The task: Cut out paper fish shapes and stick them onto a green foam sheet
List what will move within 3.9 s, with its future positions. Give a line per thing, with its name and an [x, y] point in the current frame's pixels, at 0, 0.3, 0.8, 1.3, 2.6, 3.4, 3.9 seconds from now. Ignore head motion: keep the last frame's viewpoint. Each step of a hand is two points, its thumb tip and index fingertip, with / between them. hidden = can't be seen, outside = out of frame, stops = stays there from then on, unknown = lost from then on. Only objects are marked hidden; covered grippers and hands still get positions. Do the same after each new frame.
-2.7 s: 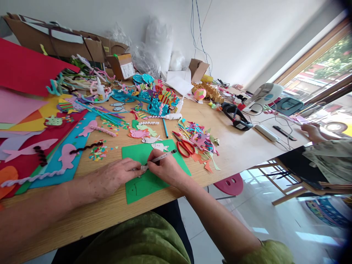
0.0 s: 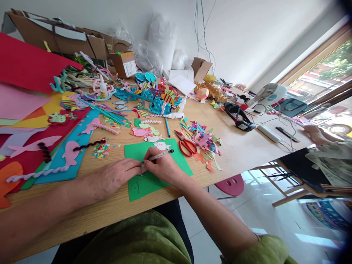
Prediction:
clear pen with black ends: [158, 156] [156, 156] [155, 157] [157, 154] [148, 157] [161, 167] [162, 165]
left hand: [129, 171]/[146, 172] [129, 172]/[145, 172] [131, 171]/[143, 171] [130, 170]/[143, 171] [131, 172]/[139, 172] [133, 168]/[144, 173] [135, 163]/[141, 172]
right hand: [145, 162]/[145, 164] [144, 163]/[144, 165] [143, 164]/[143, 165] [144, 162]/[144, 162] [136, 166]/[135, 166] [146, 162]/[145, 163] [148, 159]/[146, 162]

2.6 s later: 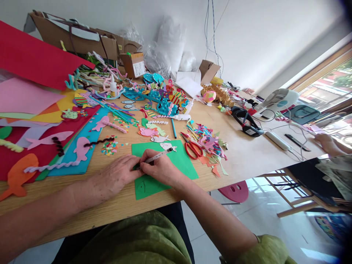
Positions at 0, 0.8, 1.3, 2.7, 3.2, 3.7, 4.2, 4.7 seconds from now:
clear pen with black ends: [156, 157] [168, 168] [169, 166] [158, 165] [157, 166] [157, 166] [163, 167] [190, 168]
left hand: [138, 171]/[145, 172] [140, 167]/[150, 173] [142, 162]/[147, 171] [143, 160]/[139, 169] [141, 161]/[138, 168] [142, 162]/[138, 170] [143, 162]/[142, 171] [141, 162]/[146, 170]
right hand: [143, 166]/[142, 166] [153, 161]/[152, 163] [155, 159]/[153, 162] [141, 168]/[141, 169] [142, 169]/[140, 170] [142, 171]/[141, 173] [147, 173]/[145, 176] [170, 163]/[169, 164]

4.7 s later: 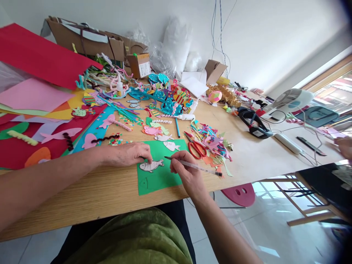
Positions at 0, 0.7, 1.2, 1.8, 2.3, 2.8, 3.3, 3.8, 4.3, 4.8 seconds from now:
clear pen with black ends: [193, 166] [190, 178] [190, 178] [190, 177] [179, 170] [172, 179] [170, 179] [169, 179] [171, 180] [173, 179]
small white paper fish template: [151, 166] [161, 164] [143, 166] [120, 169] hidden hidden hidden hidden hidden hidden
left hand: [145, 160]/[149, 167] [150, 169]/[154, 166] [150, 162]/[156, 163] [110, 176]/[120, 178] [137, 154]/[143, 164] [140, 153]/[144, 164] [142, 152]/[143, 165] stops
right hand: [173, 160]/[172, 161] [174, 167]/[170, 164] [175, 166]/[170, 164] [174, 166]/[170, 165] [163, 163]/[161, 165] [159, 170]/[155, 169] [158, 170]/[153, 170] [157, 170]/[153, 170] [160, 169]/[155, 169] [162, 169]/[158, 169]

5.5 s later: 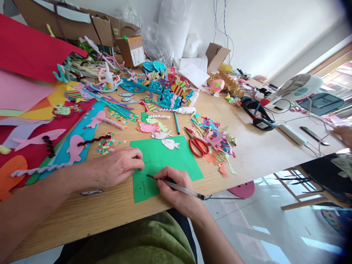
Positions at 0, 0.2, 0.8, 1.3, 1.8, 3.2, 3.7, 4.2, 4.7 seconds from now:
left hand: [132, 165]/[138, 174] [134, 171]/[138, 175] [135, 172]/[138, 175] [136, 172]/[138, 175] [137, 173]/[138, 175] stops

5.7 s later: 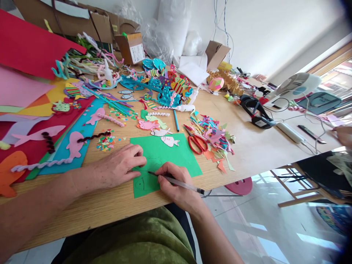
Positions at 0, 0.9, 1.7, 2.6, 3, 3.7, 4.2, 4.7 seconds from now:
clear pen with black ends: [176, 182] [171, 174] [170, 174] [170, 174] [171, 173] stops
left hand: [138, 170]/[138, 172] [134, 168]/[139, 165] [133, 171]/[140, 165] [134, 170]/[140, 165] [134, 169]/[141, 166] stops
right hand: [161, 178]/[156, 180] [156, 168]/[151, 167] [156, 166]/[150, 166] [156, 167]/[151, 167] [157, 166]/[151, 165] stops

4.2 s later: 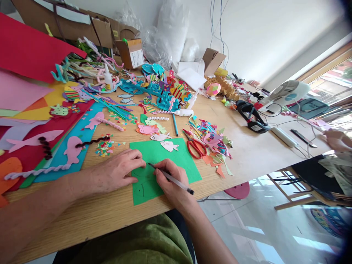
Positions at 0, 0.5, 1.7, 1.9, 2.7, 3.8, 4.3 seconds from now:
clear pen with black ends: [171, 178] [172, 178] [172, 179] [173, 178] [172, 178] [164, 183] [165, 184]
right hand: [158, 171]/[152, 170] [158, 171]/[153, 170] [159, 172]/[154, 172] [159, 171]/[154, 170] [160, 171]/[154, 170] [150, 176]/[144, 175] [151, 177]/[146, 177]

